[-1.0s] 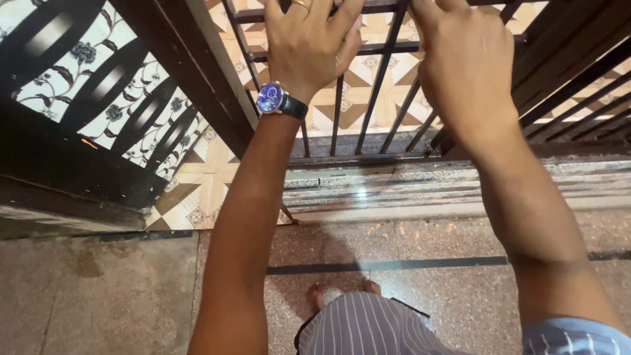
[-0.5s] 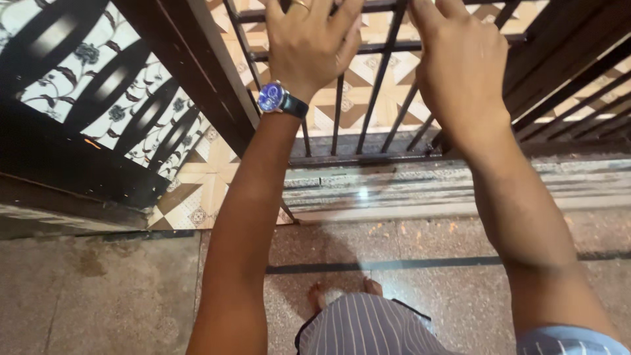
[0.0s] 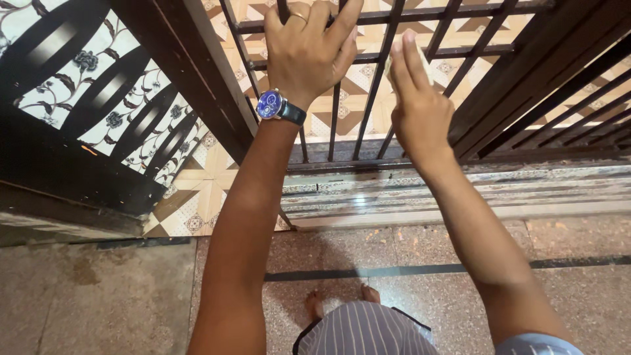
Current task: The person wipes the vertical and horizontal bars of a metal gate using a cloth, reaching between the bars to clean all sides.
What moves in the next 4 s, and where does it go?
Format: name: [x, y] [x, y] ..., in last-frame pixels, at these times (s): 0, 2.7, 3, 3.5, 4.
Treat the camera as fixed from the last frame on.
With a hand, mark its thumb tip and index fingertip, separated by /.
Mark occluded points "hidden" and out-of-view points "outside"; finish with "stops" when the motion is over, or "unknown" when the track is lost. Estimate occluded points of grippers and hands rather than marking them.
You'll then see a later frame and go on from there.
small cream cloth: [422, 66] [372, 143] [374, 144] [379, 143] [385, 145]
right hand: [411, 69]/[396, 39] [375, 165]/[369, 134] [375, 165]/[371, 136] [378, 165]/[374, 135] [383, 162]/[376, 135]

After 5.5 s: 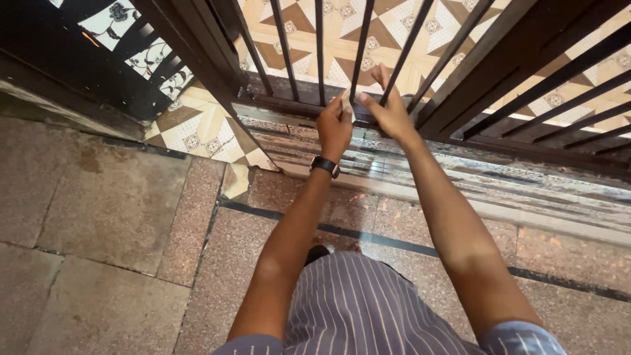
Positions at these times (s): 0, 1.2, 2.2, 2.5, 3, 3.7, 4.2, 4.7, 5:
small cream cloth: [346, 104] [339, 50] [366, 35] [349, 63] [352, 42] outside outside outside outside
left hand: [348, 103]/[346, 86] [343, 82]/[339, 51] [352, 57]/[347, 27] [349, 66]/[345, 45] [347, 46]/[343, 21] outside outside outside outside
right hand: [360, 97]/[378, 65] [366, 84]/[361, 87] [362, 88]/[360, 87] [365, 89]/[359, 88] [361, 86]/[360, 89] [359, 90]/[360, 93] [361, 91]/[359, 90] [365, 95]/[361, 96] [365, 95]/[361, 95]

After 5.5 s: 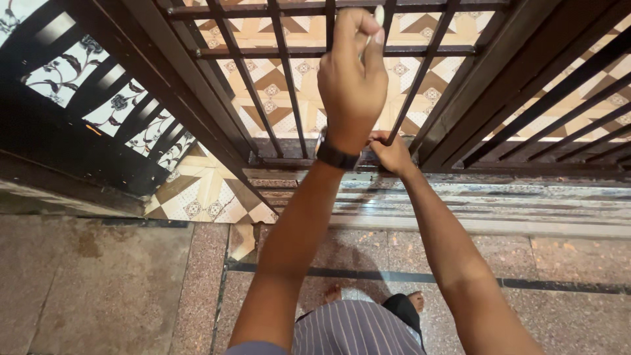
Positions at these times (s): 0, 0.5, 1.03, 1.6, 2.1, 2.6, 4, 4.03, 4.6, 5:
small cream cloth: [378, 20] [382, 24] [379, 27] outside outside [396, 3] [381, 53] [379, 52] [378, 78] [363, 125]
left hand: [376, 30]/[372, 24] [369, 53]/[379, 52] [367, 50]/[380, 50] [386, 16]/outside [388, 9]/outside [390, 5]/outside [383, 58]/[378, 48] [383, 57]/[379, 47] [382, 84]/[378, 78] [369, 123]/[363, 119]

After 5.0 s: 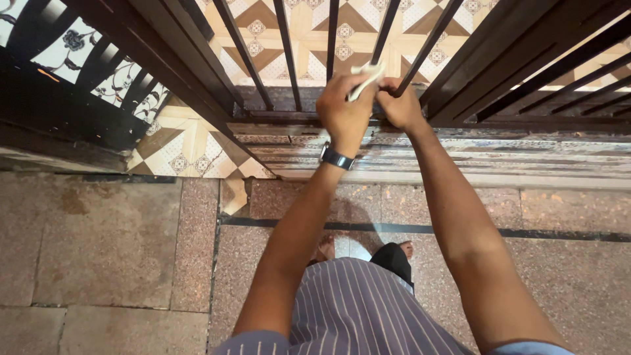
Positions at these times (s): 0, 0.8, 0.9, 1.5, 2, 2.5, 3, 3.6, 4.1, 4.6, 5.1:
small cream cloth: [367, 79] [368, 60] [365, 67] [358, 108] [349, 134] [388, 117] [375, 107] [375, 100] [373, 96] [376, 97] [374, 87]
left hand: [373, 76]/[367, 72] [367, 68]/[366, 61] [369, 70]/[364, 63] [362, 108]/[357, 104] [346, 126]/[344, 129] [345, 109]/[329, 94] [349, 99]/[362, 85] [350, 102]/[356, 91] [348, 100]/[354, 93] [354, 93]/[360, 92] [342, 77]/[345, 78]
right hand: [379, 92]/[371, 86] [380, 94]/[374, 90] [380, 95]/[375, 91] [382, 90]/[370, 84] [386, 101]/[405, 77] [385, 116]/[382, 113] [378, 107]/[378, 94] [376, 104]/[369, 92] [373, 100]/[368, 90] [372, 100]/[369, 94] [371, 90]/[367, 77]

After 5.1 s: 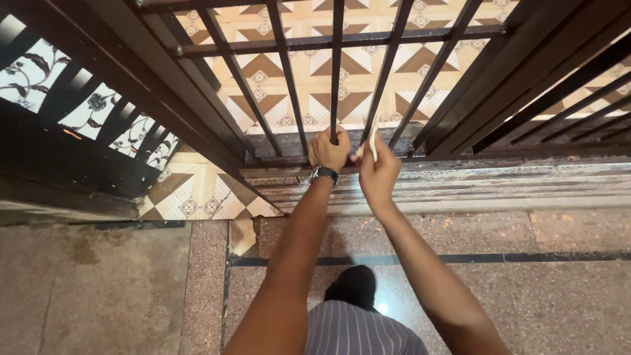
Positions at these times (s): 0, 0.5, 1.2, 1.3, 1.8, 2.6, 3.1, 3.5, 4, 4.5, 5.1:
small cream cloth: [371, 141] [385, 97] [384, 87] [377, 116] [384, 89] [384, 89] [394, 42] [400, 21] [429, 31] outside outside
left hand: [340, 130]/[343, 130] [339, 132]/[340, 130] [335, 131]/[337, 130] [335, 131]/[335, 131] [335, 134]/[336, 133] [332, 134]/[334, 134] stops
right hand: [369, 144]/[364, 132] [380, 112]/[378, 91] [380, 101]/[377, 80] [375, 119]/[374, 97] [384, 101]/[391, 63] [386, 102]/[391, 64] [391, 58]/[401, 9] [397, 46]/outside [431, 46]/[431, 2] outside [456, 19]/outside

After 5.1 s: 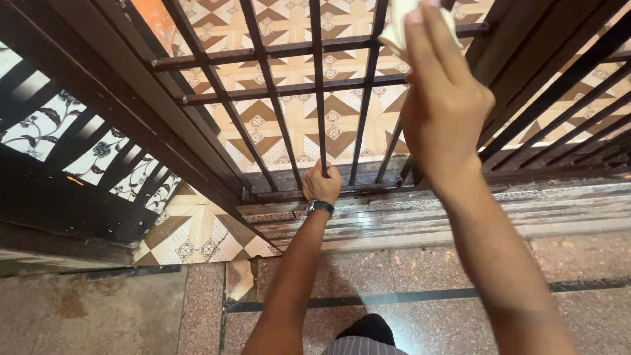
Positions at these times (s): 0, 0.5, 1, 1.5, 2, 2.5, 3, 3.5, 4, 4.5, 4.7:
small cream cloth: [414, 25] [418, 33] [416, 35] [402, 86] [399, 84] [402, 84] [373, 170] [374, 173] [374, 174] [369, 175] [363, 189]
right hand: [425, 62]/[413, 26] [414, 76]/[397, 31] [416, 83]/[399, 40] [404, 121]/[388, 76] [393, 110]/[385, 74] [400, 114]/[384, 96] [367, 187]/[358, 159] [369, 189]/[365, 162] [368, 187]/[365, 161] [370, 193]/[362, 163] [370, 205]/[358, 177]

